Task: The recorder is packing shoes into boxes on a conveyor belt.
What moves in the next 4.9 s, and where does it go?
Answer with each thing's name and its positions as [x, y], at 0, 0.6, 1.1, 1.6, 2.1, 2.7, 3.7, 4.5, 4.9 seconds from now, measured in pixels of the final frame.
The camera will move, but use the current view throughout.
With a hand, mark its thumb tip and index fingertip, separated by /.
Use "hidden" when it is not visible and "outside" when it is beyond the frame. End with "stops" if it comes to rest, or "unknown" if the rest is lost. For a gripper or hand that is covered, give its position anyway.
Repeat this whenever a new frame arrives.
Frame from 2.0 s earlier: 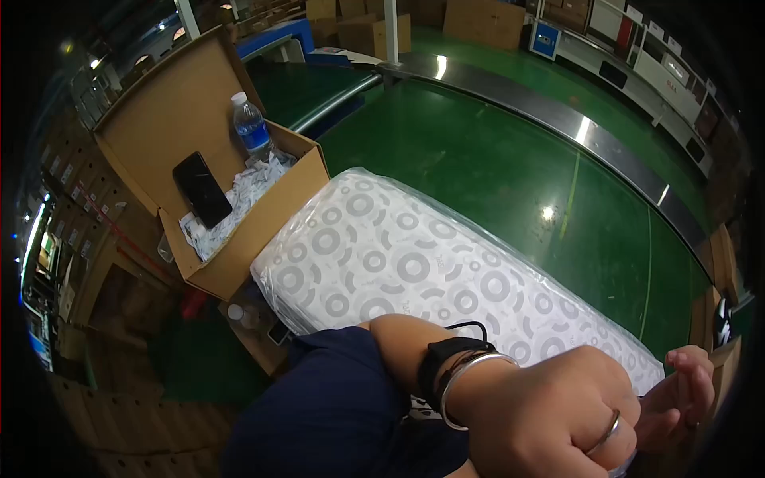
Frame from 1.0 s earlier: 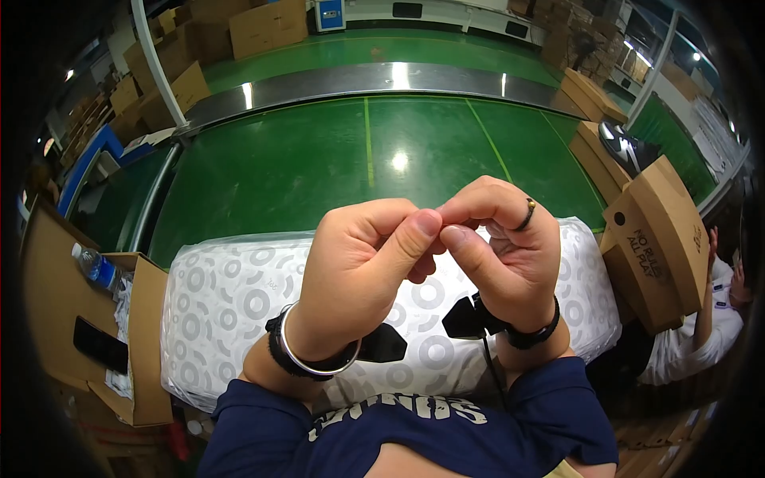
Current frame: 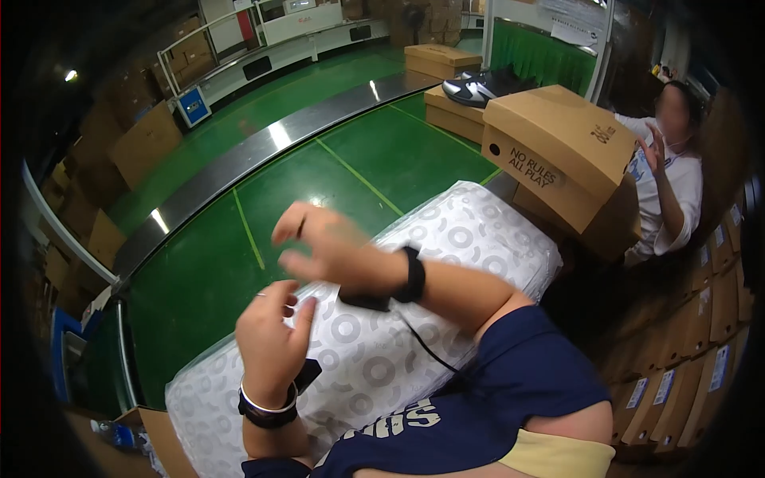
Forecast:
brown cardboard shoe box: [454, 115] [474, 120] [455, 118] [265, 224] stops
black and silver sneaker: [478, 90] [478, 90] [478, 90] [478, 90] [281, 235] [330, 348] [308, 426] hidden hidden
black and silver sneaker: hidden [248, 215] [248, 215] [248, 215] [248, 215] [248, 215] [248, 215] [248, 215] [281, 177]
patterned white tissue sheet: [365, 329] [365, 329] [365, 329] [365, 329] [365, 329] [318, 374] [238, 301] [376, 298] [383, 320]
left hand: [312, 301]/[296, 291] [347, 386]/[325, 316] [345, 391]/[319, 318] [348, 380]/[326, 308] [296, 306]/[218, 278] [231, 460]/[211, 457] [307, 375]/[278, 320] [306, 381]/[294, 340] [357, 369]/[352, 334]
right hand: [288, 256]/[284, 236] [469, 135]/[488, 137] [490, 122]/[518, 138] [300, 216]/[304, 159] [235, 204]/[232, 178] [288, 294]/[289, 281] [356, 219]/[354, 196] [392, 219]/[375, 192] [300, 183]/[305, 147]

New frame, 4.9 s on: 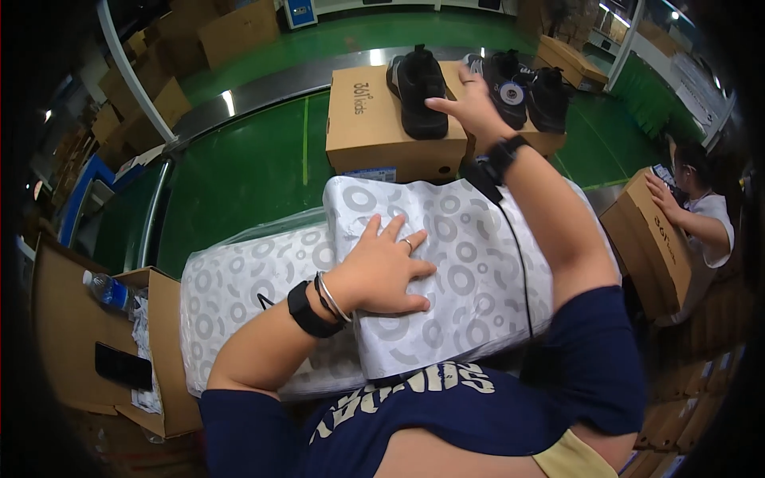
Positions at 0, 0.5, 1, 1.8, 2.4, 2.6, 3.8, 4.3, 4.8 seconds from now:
brown cardboard shoe box: [385, 122] [385, 122] [385, 122] [385, 122] [352, 116] [330, 159] stops
black and silver sneaker: [420, 92] [494, 232] [485, 271] hidden hidden hidden hidden hidden hidden
patterned white tissue sheet: [436, 269] [390, 284] [388, 276] [406, 254] [403, 257] [402, 260] [319, 136] stops
left hand: [421, 302]/[427, 266] [416, 296]/[424, 243] [413, 297]/[424, 251] [327, 192]/[315, 177] [332, 170]/[317, 148] [360, 293]/[337, 233] [113, 263]/[114, 273] [142, 336]/[145, 335] [131, 329]/[129, 328]
right hand: [430, 106]/[445, 77] [504, 306]/[505, 301] [582, 263]/[580, 259] [466, 118]/[472, 94] [449, 110]/[443, 123] [486, 192]/[493, 178] [399, 229]/[392, 217] [420, 210]/[414, 206] [427, 204]/[420, 203]

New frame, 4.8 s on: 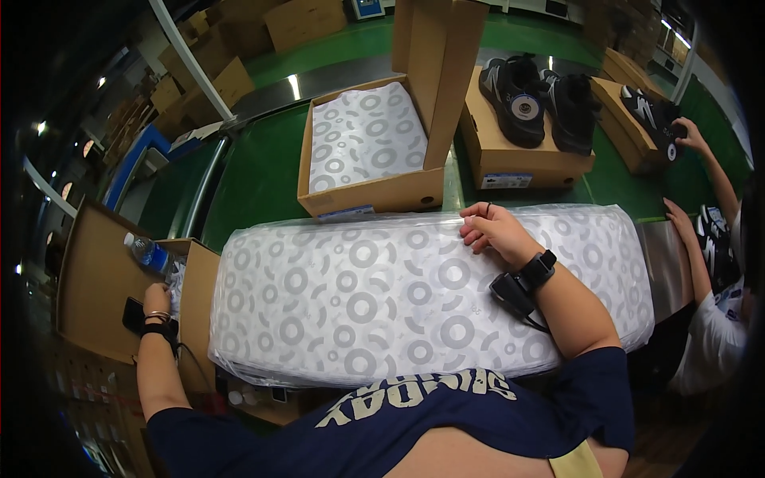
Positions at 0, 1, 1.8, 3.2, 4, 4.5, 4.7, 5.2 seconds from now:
brown cardboard shoe box: [373, 161] [362, 144] [336, 154] stops
black and silver sneaker: [514, 102] [505, 94] [440, 287] hidden hidden hidden hidden hidden
black and silver sneaker: [571, 110] [571, 110] [571, 110] [542, 109] [533, 286] [544, 308] stops
patterned white tissue sheet: [412, 296] [412, 296] [361, 293] [469, 259] [472, 271] [454, 284] [452, 290] [575, 305]
left hand: [167, 290]/[165, 289] [327, 189]/[319, 158] [268, 327]/[246, 310] [521, 313]/[550, 269] [481, 412]/[535, 381] [434, 298]/[462, 267] [452, 278]/[463, 232] [489, 157]/[467, 164]
right hand: [467, 219]/[462, 217] [517, 98]/[527, 79] [455, 206]/[451, 192] [548, 105]/[548, 97] [514, 376]/[518, 355] [623, 304]/[623, 291] [625, 292]/[622, 282] [610, 284]/[632, 211]

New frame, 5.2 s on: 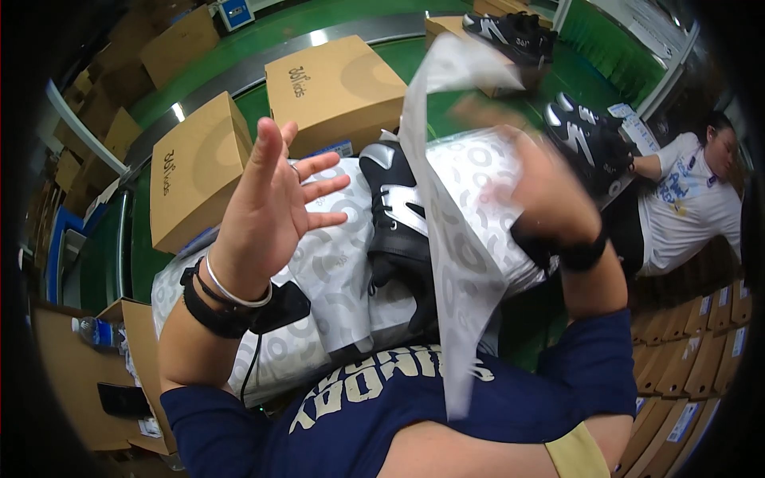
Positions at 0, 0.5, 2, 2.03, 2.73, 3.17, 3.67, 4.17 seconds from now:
brown cardboard shoe box: [332, 96] [332, 96] [342, 87] [340, 91] [318, 110] stops
patterned white tissue sheet: [454, 227] [384, 226] [404, 231] [404, 231] [397, 211] [317, 65] [319, 89] [319, 89]
left hand: [256, 118]/[301, 134] [294, 206]/[286, 180] [267, 114]/[291, 118] [274, 115]/[293, 123] [368, 261]/[316, 198] [281, 78]/[283, 78] [113, 321]/[112, 324] [74, 226]/[78, 225]
right hand: [474, 190]/[481, 111] [428, 130]/[408, 113] [393, 103]/[398, 71] [401, 91]/[413, 68] [498, 234]/[460, 179] [355, 62]/[356, 73] [409, 136]/[403, 137] [410, 147]/[410, 152]

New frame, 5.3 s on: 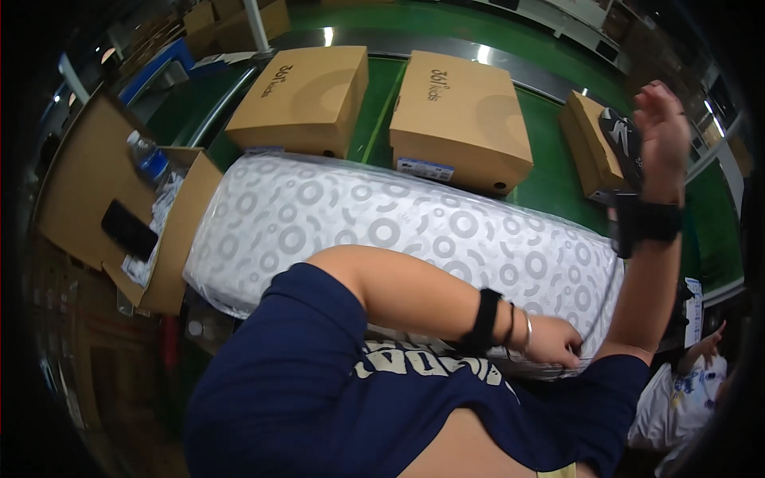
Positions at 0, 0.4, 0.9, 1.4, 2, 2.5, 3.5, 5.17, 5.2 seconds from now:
brown cardboard shoe box: [460, 119] [460, 119] [460, 119] [456, 97] [326, 70] [309, 75] stops
brown cardboard shoe box: [592, 149] [592, 149] [589, 145] [608, 152] [539, 140] stops
black and silver sneaker: [622, 143] [622, 143] [622, 143] [622, 143] [573, 135] [567, 215] [462, 255] hidden hidden
black and silver sneaker: [678, 164] [678, 164] [678, 164] [678, 164] [678, 164] [678, 164] [678, 164] [542, 286] [540, 292]
patterned white tissue sheet: [394, 227] [394, 227] [394, 227] [394, 227] [394, 227] [394, 227] [351, 248] [434, 258] [436, 259]
left hand: [575, 357]/[569, 352] [631, 311]/[623, 320] [558, 229]/[549, 221] [497, 163]/[501, 136] [349, 116]/[346, 100] [514, 206]/[544, 133] [248, 258]/[233, 238] [485, 280]/[509, 250] [480, 278]/[505, 248]
right hand: [656, 91]/[652, 85] [672, 73]/[670, 70] [628, 161]/[631, 187] [626, 177]/[622, 197] [582, 161]/[596, 149] [649, 236]/[651, 195] [496, 197]/[494, 189] [544, 361]/[549, 350] [557, 353]/[562, 339]

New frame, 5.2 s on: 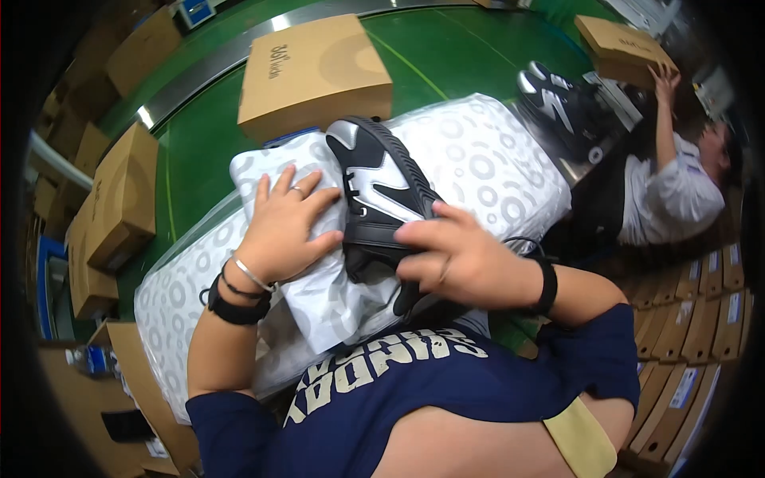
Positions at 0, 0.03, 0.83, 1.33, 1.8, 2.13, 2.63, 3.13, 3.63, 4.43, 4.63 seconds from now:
brown cardboard shoe box: [313, 78] [313, 78] [313, 78] [313, 78] [305, 67] [298, 67] [309, 92] stops
black and silver sneaker: [385, 203] [392, 207] [420, 215] hidden hidden hidden hidden hidden hidden hidden hidden
patterned white tissue sheet: [311, 245] [313, 244] [327, 249] [361, 214] [366, 208] [375, 183] [369, 185] [298, 58] [287, 68] stops
small white desiccant packet: hidden hidden hidden hidden hidden hidden hidden hidden hidden [70, 148] [242, 25]
left hand: [339, 238]/[339, 196] [334, 239]/[335, 197] [339, 231]/[336, 182] [299, 161]/[281, 127] [229, 124]/[251, 119] [277, 143]/[269, 147] [334, 259]/[271, 199] [264, 105]/[238, 90] [97, 340]/[97, 344] [69, 199]/[73, 188] [223, 139]/[197, 123]
right hand: [445, 261]/[439, 250] [454, 244]/[446, 229] [520, 163]/[517, 157] [481, 53]/[474, 31] [371, 98]/[369, 65] [419, 60]/[402, 82] [455, 208]/[425, 161] [338, 89]/[331, 70] [386, 146]/[377, 145] [385, 149]/[381, 147] [409, 106]/[409, 87]

